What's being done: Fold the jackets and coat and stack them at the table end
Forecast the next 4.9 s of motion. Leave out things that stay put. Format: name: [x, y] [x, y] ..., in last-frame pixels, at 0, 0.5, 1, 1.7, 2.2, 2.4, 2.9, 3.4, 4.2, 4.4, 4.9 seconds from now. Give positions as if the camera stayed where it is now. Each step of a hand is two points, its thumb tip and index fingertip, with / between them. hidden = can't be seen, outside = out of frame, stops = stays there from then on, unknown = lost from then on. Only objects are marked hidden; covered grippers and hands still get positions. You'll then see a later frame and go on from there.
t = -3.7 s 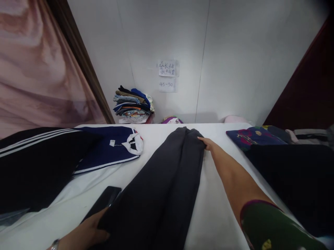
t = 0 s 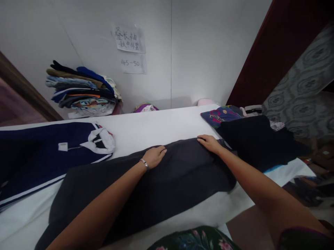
dark gray jacket: [151, 186] [150, 186] [149, 183] [148, 181] [153, 184] [158, 183] [160, 181] [177, 181] [173, 176] [173, 178] [172, 179]
left hand: [166, 150]/[165, 153] [164, 149]/[161, 152] [163, 147]/[160, 149] [169, 163]/[167, 154] [159, 220]/[159, 200] [139, 218]/[145, 200] [113, 227]/[128, 199] [89, 239]/[101, 215] [79, 244]/[95, 218] [70, 249]/[86, 218] [93, 198]/[83, 203]
right hand: [198, 139]/[195, 138] [200, 138]/[201, 139] [209, 139]/[209, 139] [219, 141]/[214, 139] [236, 187]/[233, 172] [231, 182]/[225, 168] [231, 182]/[221, 170] [210, 194]/[201, 180] [195, 198]/[189, 182] [194, 197]/[188, 182] [179, 186]/[176, 171]

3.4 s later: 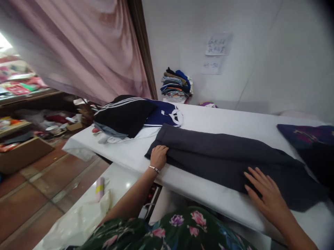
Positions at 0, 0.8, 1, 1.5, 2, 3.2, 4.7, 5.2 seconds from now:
dark gray jacket: [219, 159] [213, 154] [213, 154] [211, 155] [206, 150] [203, 150] stops
left hand: [164, 153]/[170, 148] [161, 152]/[167, 148] [158, 151]/[165, 145] [169, 138]/[164, 138] [171, 135]/[167, 127] [184, 141]/[184, 137] stops
right hand: [248, 189]/[243, 174] [229, 183]/[228, 170] [229, 183]/[227, 170] [218, 166]/[219, 155] [218, 163]/[219, 153] [284, 148]/[281, 148] [243, 144]/[249, 138] [232, 156]/[236, 148]

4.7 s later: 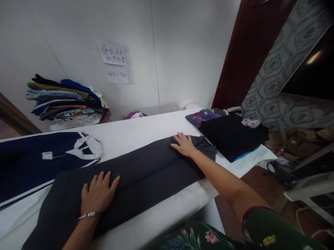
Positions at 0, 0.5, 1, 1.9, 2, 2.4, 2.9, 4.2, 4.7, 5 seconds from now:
dark gray jacket: [137, 182] [134, 185] [134, 186] [138, 198] [138, 198] [138, 198] [138, 198] [145, 194] [149, 190] [149, 192]
right hand: [174, 145]/[176, 137] [171, 162]/[171, 152] [198, 153]/[200, 146] [176, 156]/[177, 147] [177, 156]/[178, 148] [179, 155]/[179, 148] [176, 155]/[175, 148] [136, 182]/[130, 175] [137, 183]/[131, 177] [132, 191]/[125, 180]

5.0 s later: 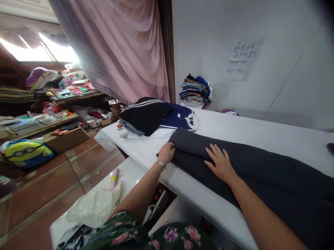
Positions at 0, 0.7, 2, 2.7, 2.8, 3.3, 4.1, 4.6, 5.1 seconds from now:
dark gray jacket: [230, 171] [232, 172] [236, 172] [240, 168] [235, 167] [223, 156] [217, 156] [217, 156] [218, 153]
left hand: [174, 149]/[174, 146] [175, 135]/[172, 141] [181, 140]/[174, 137] [177, 136]/[172, 133] [178, 133]/[174, 125] [194, 147]/[197, 144] [194, 146]/[197, 143] [192, 145]/[196, 145] [194, 147]/[195, 140]
right hand: [206, 162]/[205, 150] [204, 165]/[202, 155] [204, 165]/[201, 155] [204, 163]/[204, 153] [204, 163]/[204, 152] [231, 161]/[233, 150] outside outside outside

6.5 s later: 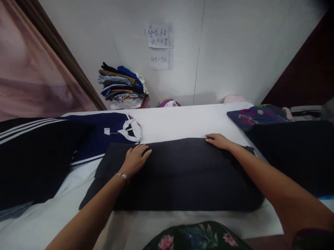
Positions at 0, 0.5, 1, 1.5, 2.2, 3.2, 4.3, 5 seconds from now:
dark gray jacket: [175, 175] [176, 175] [174, 175] [174, 174] [174, 174] [167, 171] [170, 173] [178, 174]
left hand: [149, 151]/[149, 148] [156, 147]/[157, 144] [156, 145]/[153, 148] [155, 144]/[153, 142] [154, 148]/[154, 142] [157, 155]/[156, 148] [164, 191]/[166, 175] [145, 200]/[159, 182]
right hand: [206, 140]/[204, 137] [208, 151]/[206, 152] [205, 141]/[208, 144] [210, 140]/[214, 142] [211, 142]/[218, 142] [253, 141]/[250, 137] [279, 192]/[273, 183] [268, 202]/[265, 183]

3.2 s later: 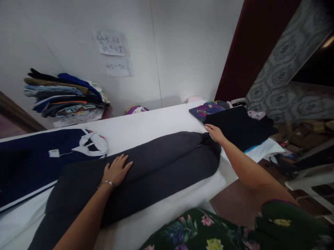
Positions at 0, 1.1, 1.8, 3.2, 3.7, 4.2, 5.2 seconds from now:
dark gray jacket: [144, 175] [145, 174] [153, 172] [163, 171] [166, 170] [165, 173] [165, 169]
left hand: [130, 163]/[128, 157] [141, 192]/[142, 178] [123, 211]/[136, 188] [76, 227]/[92, 205] [43, 247]/[58, 225] [74, 202]/[73, 208] [81, 201]/[73, 202]
right hand: [206, 128]/[205, 126] [226, 158]/[223, 153] [221, 167]/[217, 155] unknown

